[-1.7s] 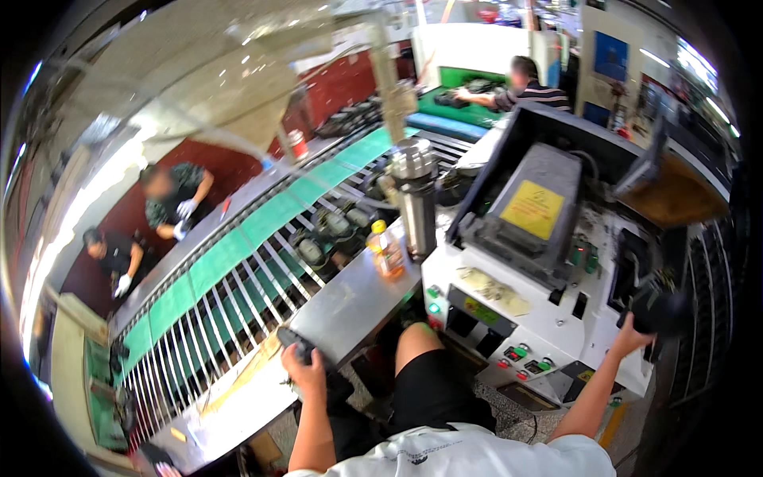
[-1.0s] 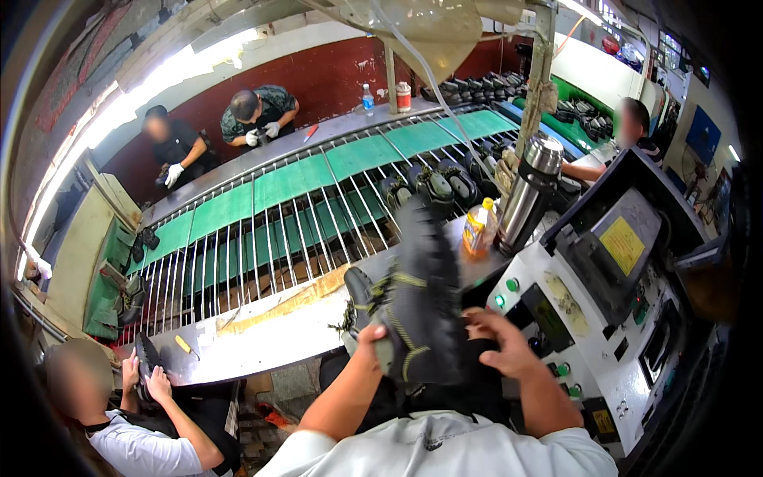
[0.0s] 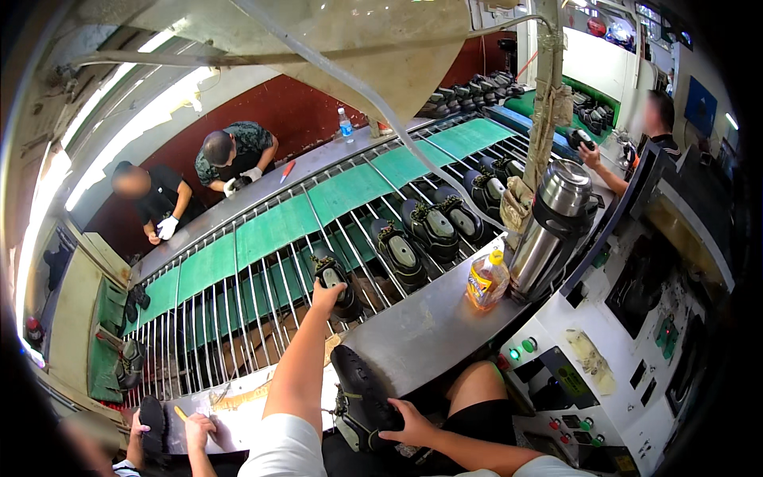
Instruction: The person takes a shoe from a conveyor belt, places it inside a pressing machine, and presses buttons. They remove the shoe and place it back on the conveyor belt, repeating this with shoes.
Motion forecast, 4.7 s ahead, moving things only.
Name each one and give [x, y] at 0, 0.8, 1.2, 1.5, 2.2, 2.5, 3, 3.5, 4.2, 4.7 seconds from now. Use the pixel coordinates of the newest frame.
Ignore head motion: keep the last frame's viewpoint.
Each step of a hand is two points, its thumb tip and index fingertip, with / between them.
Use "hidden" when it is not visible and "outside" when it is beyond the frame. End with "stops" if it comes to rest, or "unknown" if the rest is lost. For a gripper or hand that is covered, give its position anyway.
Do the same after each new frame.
black safety shoe with green last: [335, 284] [350, 276] stops
black safety shoe with green last: [364, 399] [451, 441] hidden hidden hidden hidden hidden hidden hidden hidden
black safety shoe with green last: [640, 284] [640, 284] [640, 284] [640, 284] [640, 284] [640, 284] [640, 284] [649, 272] [671, 259] [560, 312]
left hand: [344, 284]/[318, 278] [307, 386]/[305, 387] [310, 384]/[300, 384] [327, 380]/[320, 380] [499, 415]/[499, 412] [584, 446]/[576, 445] [469, 376]/[467, 375] [300, 401]/[300, 406] [304, 403]/[306, 407] [423, 408]/[432, 394]
right hand: [381, 434]/[390, 399] [484, 458]/[472, 428] unknown

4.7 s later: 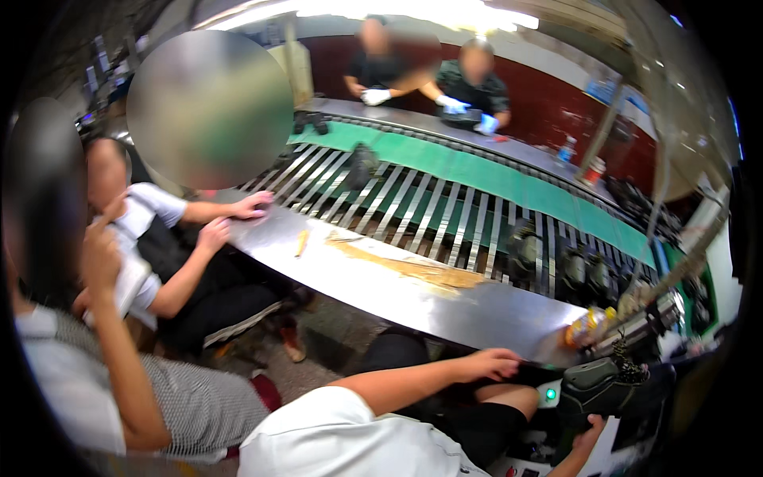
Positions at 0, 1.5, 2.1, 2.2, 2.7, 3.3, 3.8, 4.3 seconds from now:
black safety shoe with green last: [602, 384] [480, 237] [492, 246] stops
black safety shoe with green last: [361, 166] [361, 166] [361, 166] [373, 162] [371, 169] [405, 238] [509, 383] [644, 433]
left hand: [513, 363]/[519, 361] [496, 237]/[482, 226] [396, 190]/[388, 179] [376, 187]/[355, 169] [374, 197]/[355, 182] [389, 192]/[383, 174] [489, 316]/[493, 314] [454, 317]/[452, 317]
right hand: [591, 419]/[595, 406] [479, 321]/[481, 321] [456, 295]/[461, 302] [454, 296]/[460, 303] [451, 295]/[455, 301] [453, 286]/[440, 289] [528, 403]/[511, 384] [640, 444]/[647, 446]

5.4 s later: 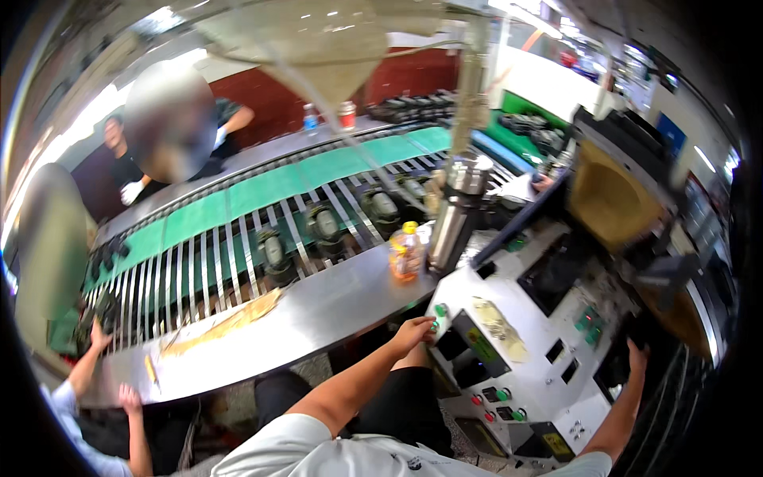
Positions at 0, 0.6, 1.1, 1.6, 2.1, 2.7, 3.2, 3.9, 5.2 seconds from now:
black safety shoe with green last: [632, 340] [605, 341] [572, 340] [248, 338] [239, 269] [256, 260] stops
black safety shoe with green last: hidden hidden hidden hidden hidden hidden [181, 235] [181, 235] [212, 321]
left hand: [432, 322]/[437, 321] [267, 353]/[270, 353] [399, 380]/[419, 353] [236, 363]/[241, 354] [244, 278]/[230, 270] [277, 287]/[258, 288] [300, 279]/[293, 286] [241, 300]/[237, 305] [205, 341]/[207, 330]
right hand: [629, 340]/[645, 341] [631, 372]/[652, 384] [592, 368]/[581, 350] [417, 351]/[431, 327] [393, 341]/[408, 334] [400, 341]/[415, 337] [408, 343]/[421, 341] [345, 323]/[346, 323] [308, 321]/[315, 322]

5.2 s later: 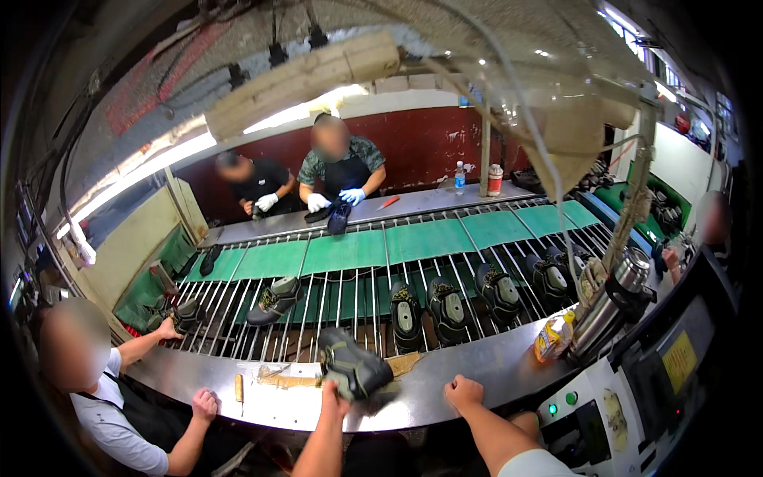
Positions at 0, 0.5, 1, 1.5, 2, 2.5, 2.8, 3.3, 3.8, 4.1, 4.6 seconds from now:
black safety shoe with green last: hidden hidden hidden [672, 362] [672, 362] [672, 362] [672, 362] [679, 360] [683, 387] [603, 385] [371, 382]
black safety shoe with green last: [355, 367] [473, 446] hidden hidden hidden hidden hidden hidden hidden hidden hidden
left hand: [335, 381]/[340, 371] [433, 464]/[445, 448] outside [507, 471]/[510, 472] outside [550, 465]/[550, 464] [410, 398]/[406, 400] [403, 405]/[398, 408] [425, 411]/[424, 410] [475, 441]/[491, 419] [355, 403]/[359, 392]
right hand: [450, 386]/[456, 388] [490, 449]/[486, 428] unknown

